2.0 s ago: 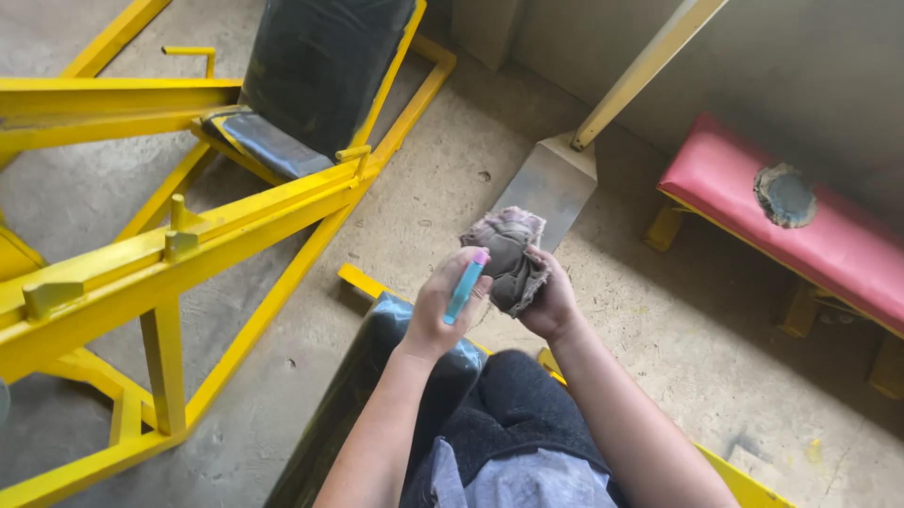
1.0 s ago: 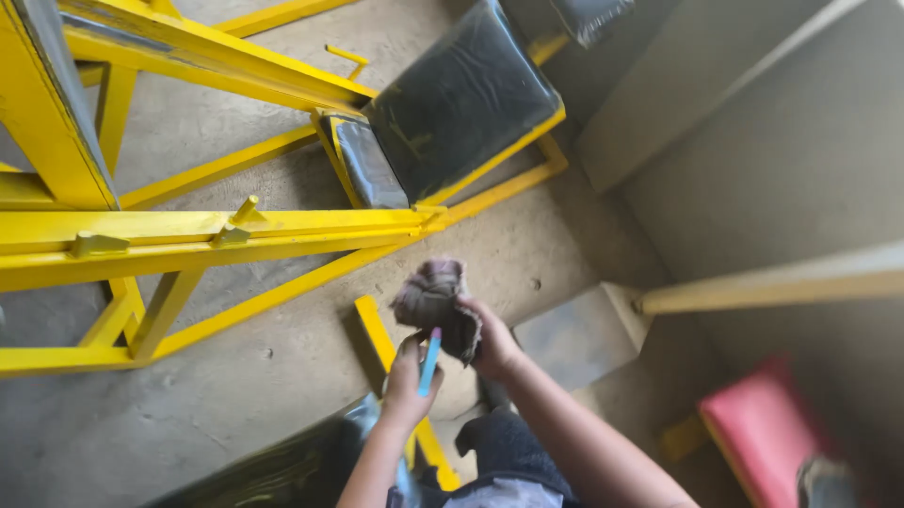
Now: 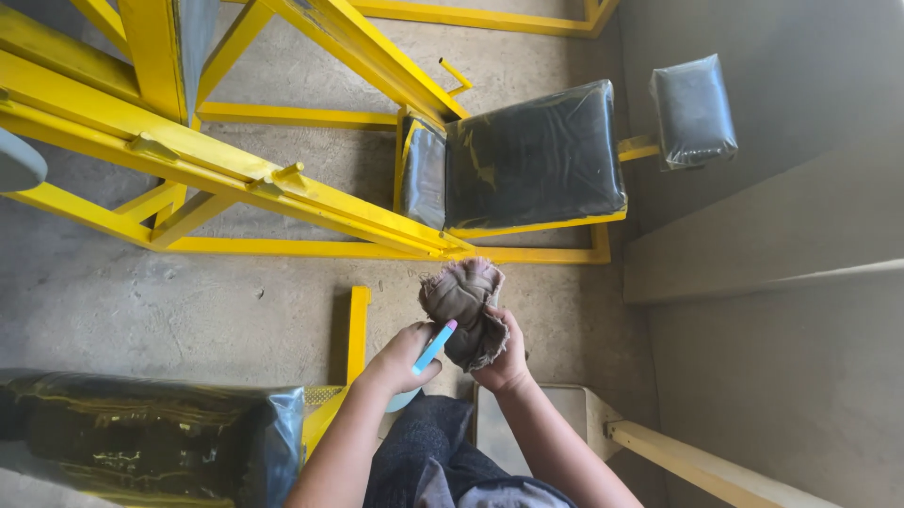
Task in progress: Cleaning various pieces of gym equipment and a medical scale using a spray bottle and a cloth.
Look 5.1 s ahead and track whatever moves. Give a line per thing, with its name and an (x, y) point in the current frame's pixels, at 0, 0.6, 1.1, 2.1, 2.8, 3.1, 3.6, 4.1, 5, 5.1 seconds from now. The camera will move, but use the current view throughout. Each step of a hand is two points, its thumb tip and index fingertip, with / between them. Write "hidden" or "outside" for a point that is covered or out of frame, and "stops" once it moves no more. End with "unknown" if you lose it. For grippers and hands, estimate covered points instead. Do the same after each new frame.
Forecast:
spray bottle with blue and pink trigger head: (420, 367) (368, 301) (384, 313) (430, 368) (403, 362) (384, 372) (378, 378) (391, 417) (424, 445) (418, 440)
frayed gray cleaning cloth: (465, 308) (417, 244) (371, 262) (411, 327) (346, 285) (354, 308) (355, 301) (397, 393) (353, 481) (354, 463)
left hand: (440, 364)/(437, 337) (388, 303)/(388, 277) (392, 296)/(375, 280) (435, 354)/(408, 359) (399, 352)/(385, 365) (379, 363)/(365, 376) (378, 370)/(363, 383) (387, 411)/(374, 432) (421, 435)/(411, 464) (418, 430)/(406, 459)
right hand: (493, 309)/(460, 304) (433, 227)/(405, 234) (374, 246)/(368, 260) (401, 322)/(406, 334) (354, 284)/(346, 284) (353, 326)/(337, 320) (372, 299)/(350, 309) (389, 392)/(381, 396) (366, 465)/(362, 492) (368, 458)/(361, 480)

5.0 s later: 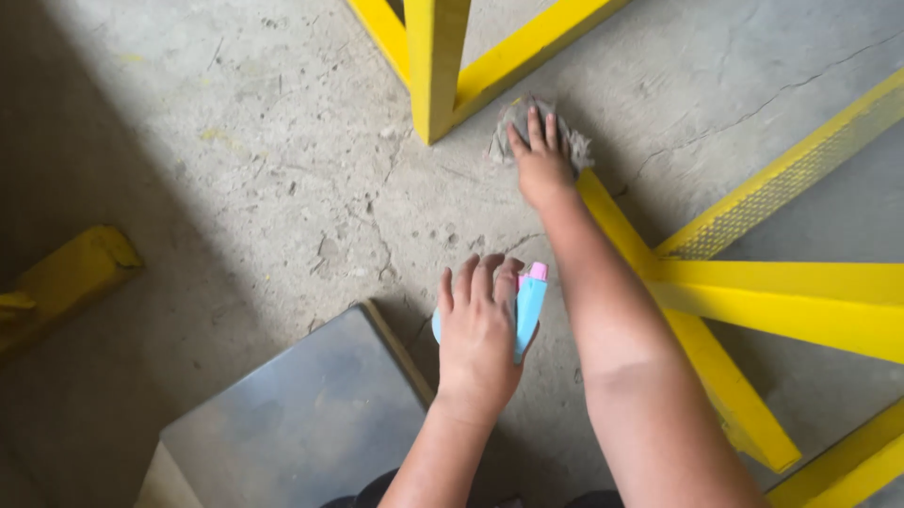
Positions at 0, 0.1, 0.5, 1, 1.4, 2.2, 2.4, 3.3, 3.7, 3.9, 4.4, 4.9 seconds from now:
spray bottle with blue and pink trigger head: (508, 317) (530, 319) (531, 328) (562, 421) outside hidden hidden hidden hidden hidden hidden hidden
frayed gray cleaning cloth: (537, 138) (556, 164) (615, 255) (606, 359) outside hidden hidden hidden hidden hidden hidden hidden
left hand: (527, 329)/(512, 262) (542, 337)/(529, 264) (550, 341)/(552, 270) (589, 426)/(581, 352) outside unknown
right hand: (531, 173)/(510, 134) (538, 186)/(525, 148) (566, 265)/(595, 235) (591, 350)/(593, 339) outside unknown

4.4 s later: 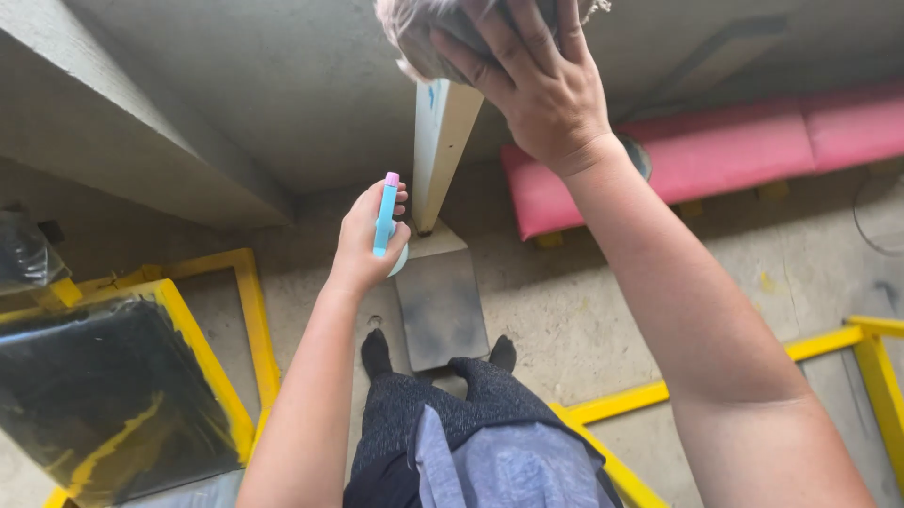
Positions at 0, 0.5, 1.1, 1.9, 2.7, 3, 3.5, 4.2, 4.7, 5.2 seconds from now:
spray bottle with blue and pink trigger head: (388, 234) (454, 260) (490, 257) (526, 66) outside outside (532, 38) outside outside (603, 211)
frayed gray cleaning cloth: (466, 28) (504, 73) (493, 115) outside hidden outside hidden hidden outside (620, 32)
left hand: (401, 226)/(396, 184) (465, 244)/(450, 198) (504, 233)/(491, 189) outside outside outside outside outside outside (624, 95)/(568, 50)
right hand: (494, 79)/(450, 45) (512, 81)/(486, 18) (500, 133)/(473, 109) outside unknown

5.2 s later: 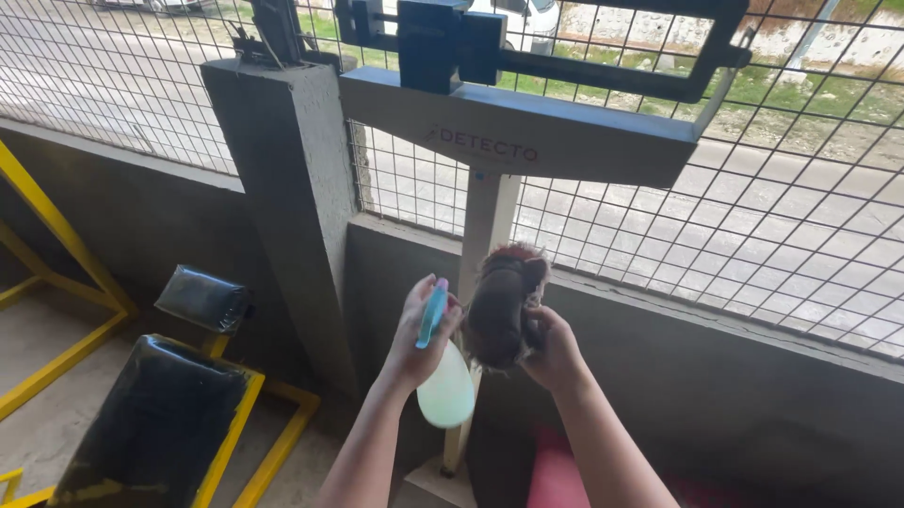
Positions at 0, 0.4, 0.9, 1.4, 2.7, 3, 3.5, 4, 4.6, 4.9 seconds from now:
spray bottle with blue and pink trigger head: (442, 364) (377, 430) (384, 391) (462, 358) (486, 192) (499, 202) (493, 201) (498, 206) (496, 208) (505, 221)
frayed gray cleaning cloth: (504, 306) (429, 346) (346, 332) (407, 308) (378, 121) (388, 109) (390, 115) (383, 111) (400, 117) (423, 124)
left hand: (457, 307)/(447, 286) (407, 393)/(406, 376) (403, 352)/(379, 338) (407, 310)/(394, 295) (408, 96)/(385, 67) (393, 80)/(392, 66) (400, 65)/(398, 70) (376, 49)/(371, 70) (407, 110)/(382, 81) (445, 122)/(418, 91)
right hand: (530, 307)/(504, 302) (445, 348)/(434, 339) (390, 399)/(386, 356) (467, 334)/(452, 300) (455, 149)/(452, 105) (466, 156)/(463, 114) (465, 160)/(463, 121) (468, 165)/(466, 129) (465, 164)/(459, 122) (471, 175)/(468, 125)

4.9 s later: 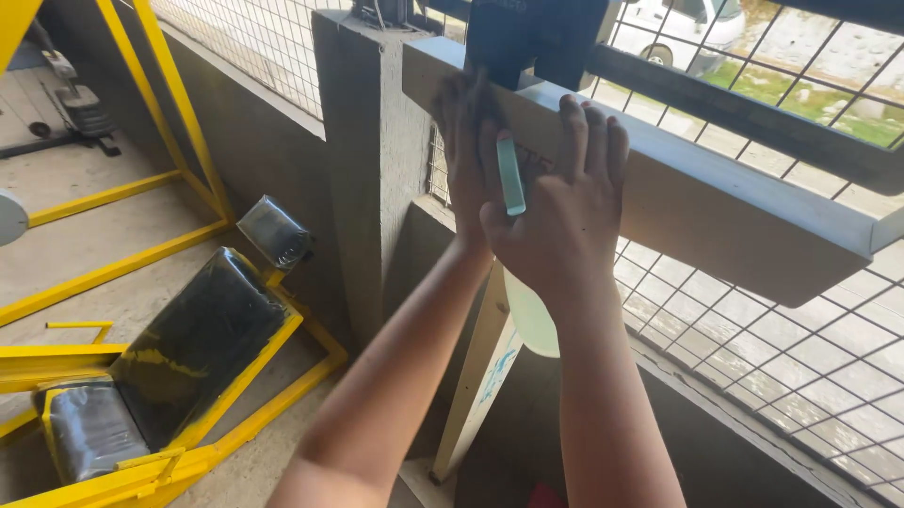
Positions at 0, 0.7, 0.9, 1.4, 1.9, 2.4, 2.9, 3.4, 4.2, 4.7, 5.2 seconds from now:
spray bottle with blue and pink trigger head: (525, 271) (548, 417) (527, 467) outside outside (476, 480) (484, 451) (501, 433) (461, 439) (436, 465) (413, 464)
frayed gray cleaning cloth: (470, 120) (498, 328) (476, 375) (448, 436) (434, 448) (477, 402) (560, 391) (589, 272) (495, 371) (491, 414) (438, 422)
left hand: (498, 124)/(476, 78) (495, 312)/(482, 284) (473, 353)/(464, 350) (443, 410)/(440, 408) (400, 471)/(404, 435) (498, 506)/(465, 434) (503, 441)/(481, 419) (519, 422)/(471, 351) (478, 432)/(457, 374) (450, 467)/(432, 423) (424, 466)/(404, 428)
right hand: (499, 200)/(514, 136) (555, 393)/(551, 355) (532, 437)/(521, 414) outside/(441, 500) outside/(433, 488) (456, 479)/(463, 429) (556, 407)/(582, 361) (577, 290)/(613, 242) (514, 354)/(503, 347) (498, 396)/(490, 390) (448, 420)/(437, 409)

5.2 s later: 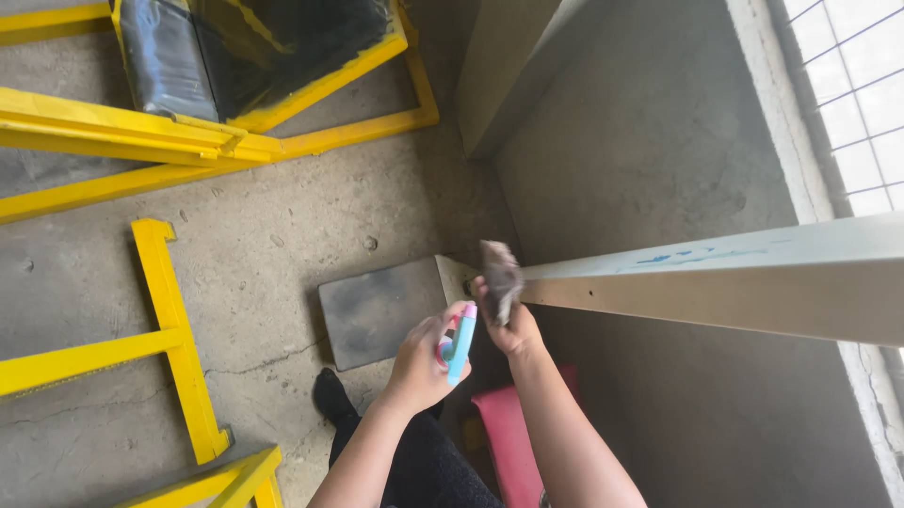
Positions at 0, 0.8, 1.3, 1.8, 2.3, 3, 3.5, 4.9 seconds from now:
spray bottle with blue and pink trigger head: (452, 350) (432, 341) (428, 346) (452, 414) outside outside outside outside
frayed gray cleaning cloth: (500, 279) (554, 264) (496, 268) (545, 320) (365, 398) outside outside outside
left hand: (463, 357)/(462, 302) (446, 347)/(445, 295) (438, 352)/(440, 307) (467, 434)/(467, 376) outside/(352, 464) outside outside outside
right hand: (513, 285)/(507, 265) (510, 285)/(527, 268) (497, 315)/(497, 298) (536, 358)/(533, 331) (400, 430)/(387, 413) outside outside outside

